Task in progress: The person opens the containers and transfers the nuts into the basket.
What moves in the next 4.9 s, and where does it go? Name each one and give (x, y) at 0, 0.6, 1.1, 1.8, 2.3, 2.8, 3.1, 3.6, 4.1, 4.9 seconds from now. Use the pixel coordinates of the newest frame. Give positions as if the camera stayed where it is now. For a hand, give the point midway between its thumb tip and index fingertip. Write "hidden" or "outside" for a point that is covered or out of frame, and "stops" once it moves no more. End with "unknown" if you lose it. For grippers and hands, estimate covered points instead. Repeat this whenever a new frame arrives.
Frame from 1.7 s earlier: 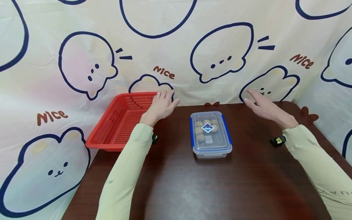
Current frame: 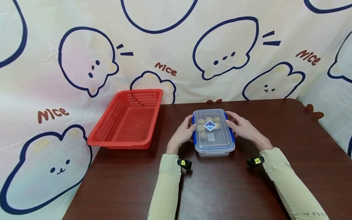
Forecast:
right hand: (222, 117) (222, 120) (222, 120) (224, 120) (222, 124) (224, 125) (225, 124) (226, 120) stops

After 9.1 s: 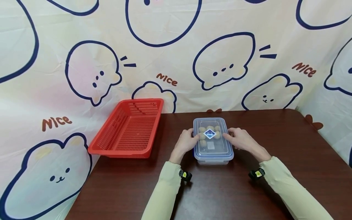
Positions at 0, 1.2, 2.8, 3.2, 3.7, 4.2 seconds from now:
clear plastic lid with blue seal: (212, 138) (222, 123) (265, 127) (266, 132) (269, 144) (269, 149)
left hand: (194, 132) (201, 117) (237, 123) (244, 130) (252, 150) (251, 163)
right hand: (222, 134) (233, 119) (275, 131) (279, 133) (282, 142) (282, 148)

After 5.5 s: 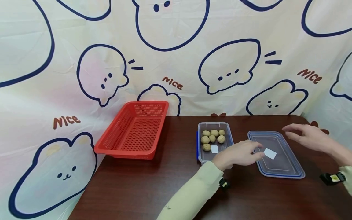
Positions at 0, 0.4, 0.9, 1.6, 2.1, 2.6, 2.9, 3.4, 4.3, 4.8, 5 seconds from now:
left hand: (260, 151) (244, 145) (221, 140) (201, 135) (197, 135) (199, 139) (202, 142) (206, 142) (206, 150) (207, 147) (208, 146)
right hand: (279, 132) (269, 126) (249, 125) (218, 132) (208, 138) (208, 139) (214, 136) (219, 134) (225, 135) stops

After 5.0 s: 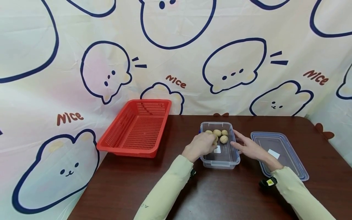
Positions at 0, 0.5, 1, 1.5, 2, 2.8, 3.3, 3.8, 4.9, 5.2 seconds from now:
round tan walnut: (215, 144) (214, 137) (195, 118) (170, 109) (159, 114) hidden hidden (153, 124) stops
left hand: (211, 146) (214, 139) (194, 121) (169, 113) (157, 115) (152, 123) (151, 122) (152, 113) (179, 105) (186, 107)

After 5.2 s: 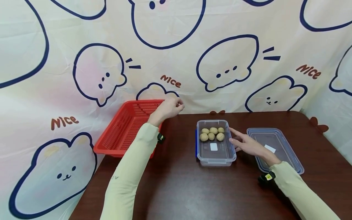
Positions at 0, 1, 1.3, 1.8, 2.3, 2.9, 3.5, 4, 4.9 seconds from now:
round tan walnut: (204, 137) (204, 137) (204, 137) hidden hidden (209, 135) (206, 128) (196, 117) (159, 108)
left hand: (180, 107) (201, 121) (205, 127) (206, 135) (206, 141) (208, 136) (204, 128) (195, 118) (158, 108)

